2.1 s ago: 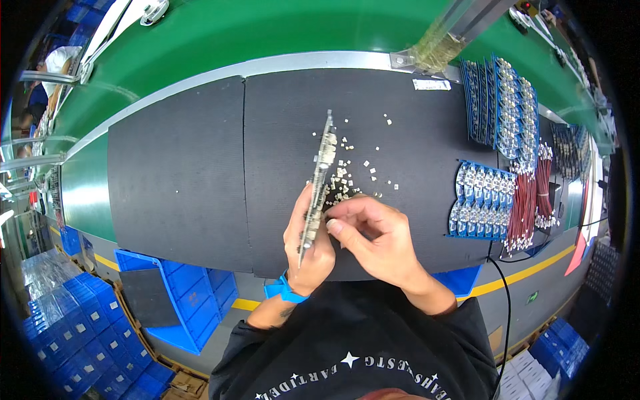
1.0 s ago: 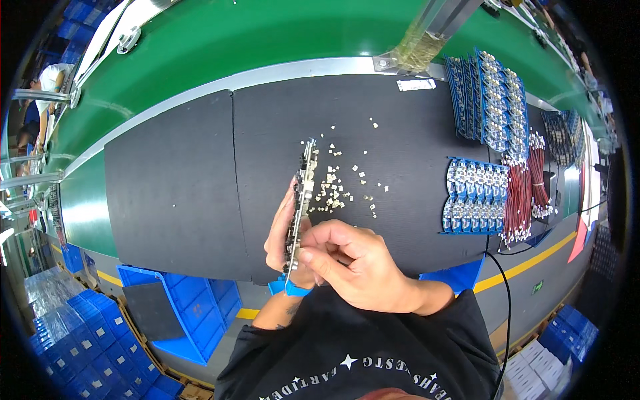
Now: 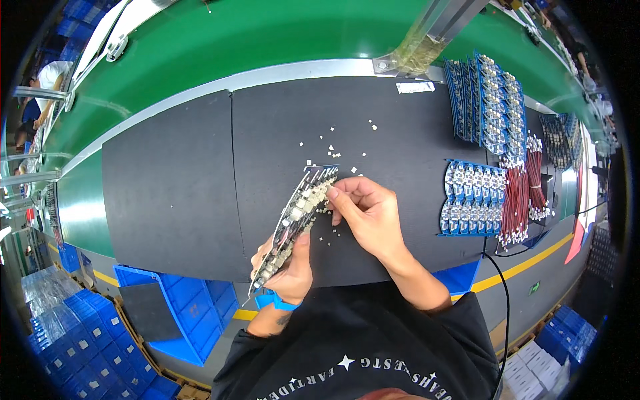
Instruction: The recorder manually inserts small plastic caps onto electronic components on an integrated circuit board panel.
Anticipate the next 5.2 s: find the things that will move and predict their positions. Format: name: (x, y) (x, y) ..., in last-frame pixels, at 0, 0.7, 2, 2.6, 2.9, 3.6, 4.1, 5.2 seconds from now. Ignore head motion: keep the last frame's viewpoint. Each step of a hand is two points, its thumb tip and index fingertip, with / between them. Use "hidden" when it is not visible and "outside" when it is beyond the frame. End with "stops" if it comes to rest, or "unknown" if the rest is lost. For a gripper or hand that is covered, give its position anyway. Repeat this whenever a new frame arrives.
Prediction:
blue circuit board panel: (295, 222) (303, 225) (313, 218) (269, 207) (281, 219) (290, 227) (296, 233) (300, 231)
left hand: (301, 229)/(291, 223) (307, 227)/(298, 221) (304, 226)/(299, 216) (276, 221)/(264, 215) (288, 235)/(272, 220) (294, 239)/(281, 231) (303, 240)/(290, 231) (303, 237)/(291, 231)
right hand: (331, 191)/(331, 193) (330, 197)/(329, 197) (341, 211)/(338, 203) (340, 202)/(341, 198) (333, 191)/(338, 180) (336, 191)/(341, 175) (329, 198)/(335, 178) (328, 194)/(333, 177)

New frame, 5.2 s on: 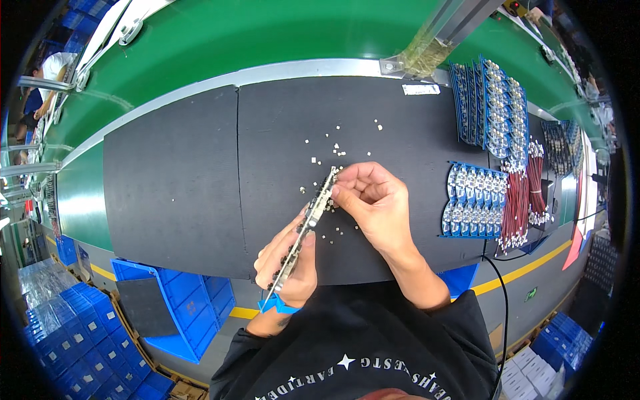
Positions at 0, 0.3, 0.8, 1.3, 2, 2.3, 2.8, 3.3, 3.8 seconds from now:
blue circuit board panel: (305, 228) (310, 225) (305, 220) (313, 218) (317, 217) (323, 219) (282, 200) (288, 199) (302, 202)
left hand: (308, 234)/(296, 227) (312, 234)/(301, 229) (306, 229)/(297, 222) (310, 228)/(302, 219) (312, 224)/(307, 216) (315, 224)/(310, 214) (291, 221)/(268, 203) (308, 241)/(282, 206) (314, 242)/(295, 210)
right hand: (335, 191)/(339, 175) (334, 196)/(340, 175) (334, 199)/(337, 175) (342, 193)/(346, 170) (349, 196)/(352, 166) (355, 195)/(355, 169) (354, 192)/(359, 171) (331, 218)/(336, 201) (328, 219)/(333, 203)

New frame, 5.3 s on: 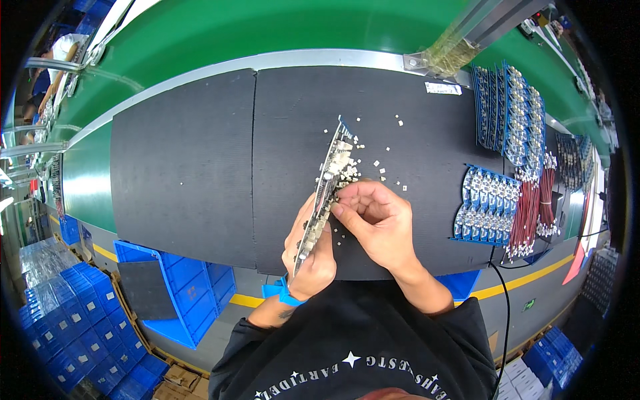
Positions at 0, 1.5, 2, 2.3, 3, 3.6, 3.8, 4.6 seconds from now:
blue circuit board panel: (326, 192) (339, 189) (311, 183) (299, 180) (347, 192) (465, 225) (488, 214) (496, 227)
left hand: (322, 225)/(322, 201) (328, 229)/(325, 192) (321, 222)/(308, 192) (316, 223)/(292, 189) (341, 222)/(336, 188) (435, 246)/(441, 178) (449, 249)/(455, 192) (464, 264)/(479, 231)
right hand: (339, 210)/(342, 192) (345, 226)/(347, 199) (350, 205)/(357, 181) (358, 197)/(365, 177) (363, 177)/(334, 149) (513, 230)/(515, 216) (513, 249)/(513, 243) (505, 255)/(504, 250)

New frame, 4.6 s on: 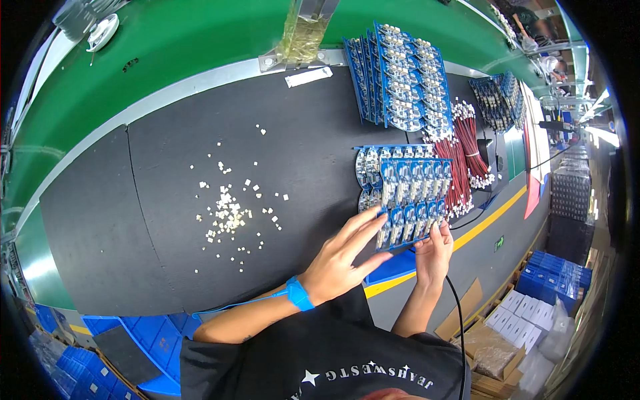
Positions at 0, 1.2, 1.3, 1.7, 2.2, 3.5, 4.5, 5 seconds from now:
blue circuit board panel: (413, 201) (405, 186) (404, 186) (398, 185) (394, 184) (371, 202) stops
stack of blue circuit board panels: (390, 180) (390, 180) (390, 180) (390, 180) (393, 186) (369, 205) (381, 198) (381, 198)
blue circuit board panel: (414, 80) (414, 80) (414, 80) (414, 80) (414, 80) (414, 80) (423, 77) (265, 253)
left hand: (382, 254)/(386, 217) (382, 249)/(374, 189) (378, 242)/(374, 190) (375, 236)/(380, 195) (368, 232)/(371, 202) (360, 266)/(334, 212) (339, 266)/(344, 240) (275, 278)/(279, 250)
right hand: (438, 224)/(435, 219) (410, 216)/(410, 209) (410, 217)/(406, 216) (433, 201)/(431, 200) (423, 193)/(433, 184) (412, 198)/(421, 190) (481, 115)/(478, 105) (276, 253)/(236, 221)

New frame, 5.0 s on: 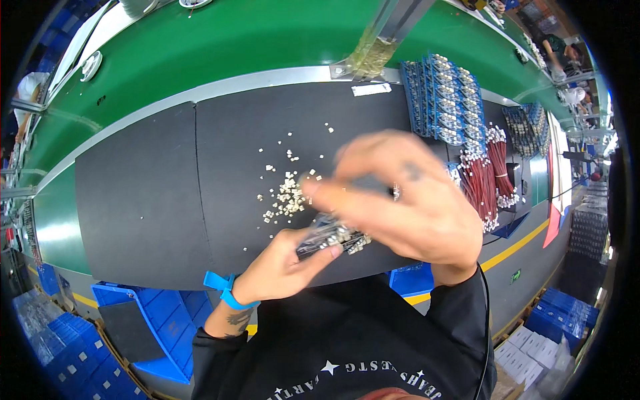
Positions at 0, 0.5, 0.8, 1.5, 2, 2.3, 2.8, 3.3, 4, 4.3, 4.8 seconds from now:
blue circuit board panel: (345, 222) (273, 223) (271, 237) (280, 235) (283, 230) (290, 229) (287, 226) (290, 221) (216, 195) (244, 198) (254, 197)
left hand: (338, 254)/(345, 230) (284, 253)/(269, 231) (276, 249)/(265, 237) (276, 243)/(271, 228) (276, 236)/(268, 220) (269, 232)/(265, 218) (268, 233)/(262, 218) (271, 230)/(272, 214) (237, 223)/(213, 199) (276, 244)/(246, 203) (274, 241)/(249, 207)
right hand: (361, 219)/(342, 182) (327, 213)/(327, 222) (308, 213)/(314, 213) (294, 203)/(290, 203) (302, 196)/(300, 188) (300, 201)/(294, 203) (301, 202)/(293, 201) (322, 196)/(315, 184) (307, 208)/(310, 206) (294, 225)/(297, 227) (288, 229)/(293, 221)

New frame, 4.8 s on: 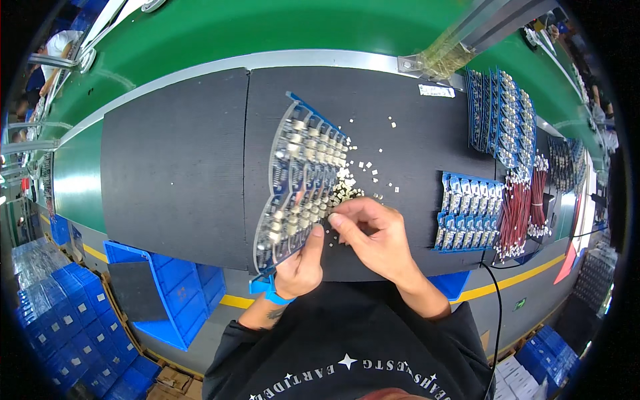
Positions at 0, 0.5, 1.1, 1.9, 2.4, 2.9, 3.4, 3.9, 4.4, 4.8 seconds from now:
blue circuit board panel: (301, 182) (304, 180) (311, 181) (339, 196) (326, 190) (273, 173) (298, 183) (304, 191) (315, 197) (314, 195)
left hand: (316, 232)/(296, 193) (315, 225)/(309, 200) (319, 223)/(321, 205) (331, 219)/(311, 186) (325, 229)/(316, 200) (287, 201)/(270, 176) (319, 228)/(297, 193) (314, 236)/(296, 198) (323, 229)/(309, 206) (319, 225)/(309, 202)
right hand: (333, 222)/(338, 213) (340, 214)/(339, 211) (328, 219)/(328, 210) (330, 229)/(328, 226) (318, 243)/(317, 231) (327, 248)/(325, 247) (335, 204)/(342, 196) (333, 206)/(339, 192) stops

